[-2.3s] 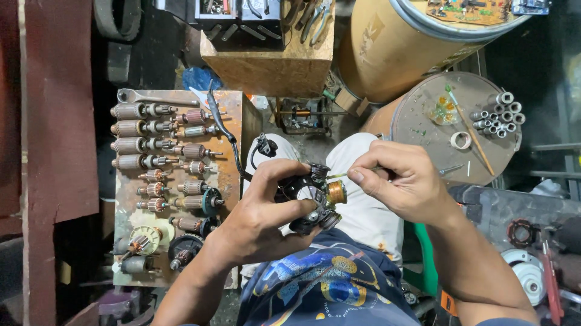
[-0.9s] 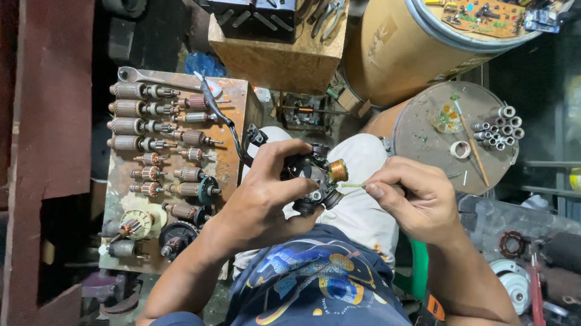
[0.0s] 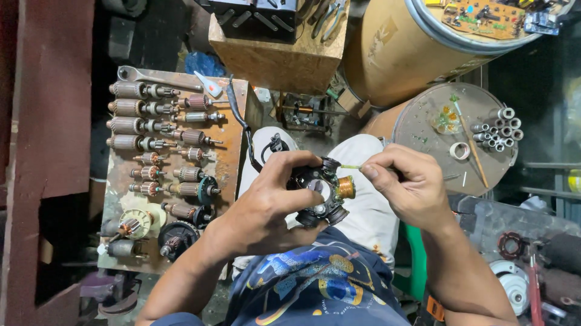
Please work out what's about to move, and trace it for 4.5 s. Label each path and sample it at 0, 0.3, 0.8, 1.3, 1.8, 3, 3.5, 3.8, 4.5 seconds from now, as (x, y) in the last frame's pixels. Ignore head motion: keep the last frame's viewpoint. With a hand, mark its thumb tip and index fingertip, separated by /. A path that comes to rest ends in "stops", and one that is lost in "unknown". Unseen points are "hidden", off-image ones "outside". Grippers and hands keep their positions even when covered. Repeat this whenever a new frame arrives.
black stator with copper coil and cable: (317, 190) (308, 174) (315, 180) (319, 189) (318, 188) (312, 184) (312, 171) (316, 174) (319, 171)
thin green stick: (355, 167) (354, 190) (352, 185) (357, 169) (360, 174) (360, 181) (356, 192) (359, 176) (361, 167)
left hand: (321, 223)/(322, 205) (316, 204)/(313, 188) (323, 209)/(320, 193) (322, 222)/(324, 204) (322, 217)/(324, 203) (319, 216)/(318, 200) (315, 207)/(312, 181) (316, 193)/(313, 174) (304, 160)/(307, 185)
right hand: (366, 162)/(363, 175) (364, 190)/(362, 200) (362, 181)/(361, 195) (366, 165)/(363, 179) (369, 168)/(367, 182) (372, 178)/(369, 192) (365, 191)/(364, 203) (369, 174)/(367, 179) (370, 167)/(361, 164)

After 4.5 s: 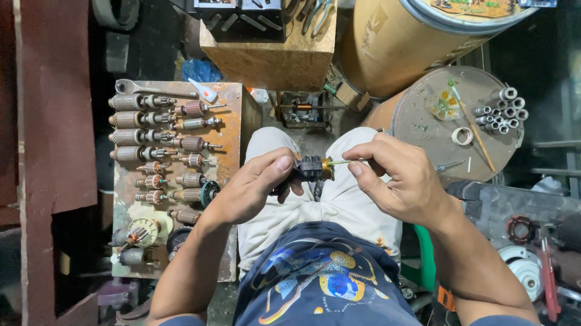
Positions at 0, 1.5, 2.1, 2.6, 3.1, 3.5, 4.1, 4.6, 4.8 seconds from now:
black stator with copper coil and cable: (304, 169) (303, 186) (297, 181) (296, 184) (301, 189) (298, 183) (296, 182) (296, 182) (301, 184)
thin green stick: (345, 162) (344, 161) (345, 188) (340, 190) (339, 166) (348, 182) (346, 191) (341, 193) (347, 186)
left hand: (288, 159)/(294, 184) (308, 215)/(312, 197) (306, 208)/(299, 190) (306, 222)/(292, 201) (309, 225)/(302, 202) (305, 216)/(298, 193) (306, 214)/(296, 192) (303, 218)/(293, 196) (309, 219)/(300, 194)
right hand: (353, 162)/(345, 159) (355, 156)/(351, 160) (358, 190)/(354, 186) (348, 190)/(342, 189) (349, 168)/(348, 170) (360, 186)/(358, 186) (358, 195)/(357, 195) (354, 199)/(353, 200) (361, 188)/(358, 188)

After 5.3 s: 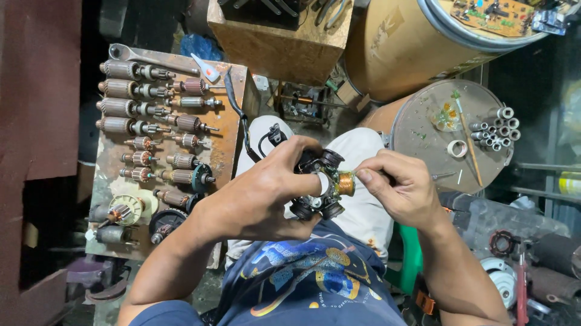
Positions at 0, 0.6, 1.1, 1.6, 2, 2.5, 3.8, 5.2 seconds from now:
black stator with copper coil and cable: (319, 183) (319, 184) (318, 179) (319, 186) (315, 169) (321, 185) (317, 179) (311, 167)
thin green stick: (352, 172) (358, 166) (366, 181) (357, 166) (361, 186) (355, 172) (366, 166) (351, 186)
left hand: (321, 221)/(317, 196) (322, 222)/(319, 195) (320, 216)/(321, 189) (321, 225)/(319, 198) (320, 205)/(313, 182) (324, 227)/(316, 200) (320, 217)/(318, 190) (316, 204)/(311, 179)
right hand: (362, 173)/(358, 176) (369, 171)/(364, 167) (375, 184)/(371, 176) (367, 170)/(363, 166) (371, 194)/(366, 187) (365, 174)/(362, 172) (380, 168)/(375, 169) (363, 192)/(358, 191)

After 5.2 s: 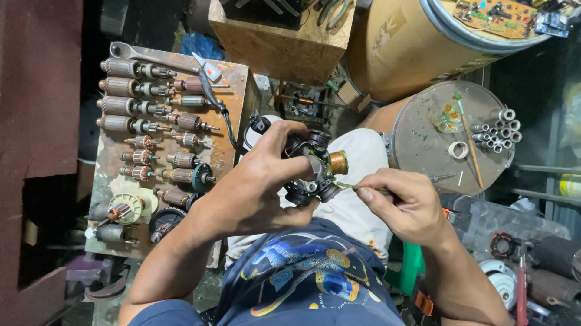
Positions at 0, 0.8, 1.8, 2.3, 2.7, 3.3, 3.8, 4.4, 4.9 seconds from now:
black stator with copper coil and cable: (311, 168) (314, 170) (320, 182) (316, 174) (319, 183) (317, 175) (314, 166) (322, 184) (317, 176)
thin green stick: (351, 187) (359, 186) (365, 163) (366, 182) (361, 161) (367, 183) (357, 185) (357, 163) (367, 174)
left hand: (317, 204)/(312, 179) (321, 208)/(314, 181) (322, 218)/(327, 187) (322, 209)/(311, 187) (321, 222)/(322, 195) (323, 212)/(317, 185) (320, 204)/(312, 179) (326, 224)/(320, 198) (322, 214)/(315, 188)
right hand: (364, 192)/(359, 191) (370, 195)/(367, 193) (377, 168)/(372, 168) (378, 187)/(376, 186) (374, 164)/(369, 164) (381, 188)/(377, 183) (371, 191)/(364, 191) (369, 168)/(363, 168) (384, 176)/(376, 181)

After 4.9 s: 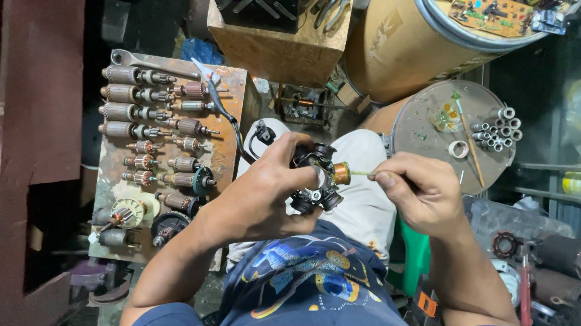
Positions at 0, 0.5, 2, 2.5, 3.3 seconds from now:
thin green stick: (365, 174) (356, 185) (362, 179) (351, 179) (352, 189)
right hand: (382, 175)/(374, 180) (371, 193)/(367, 194) (376, 181)/(372, 186) (359, 179)/(358, 186) (364, 192)/(361, 196)

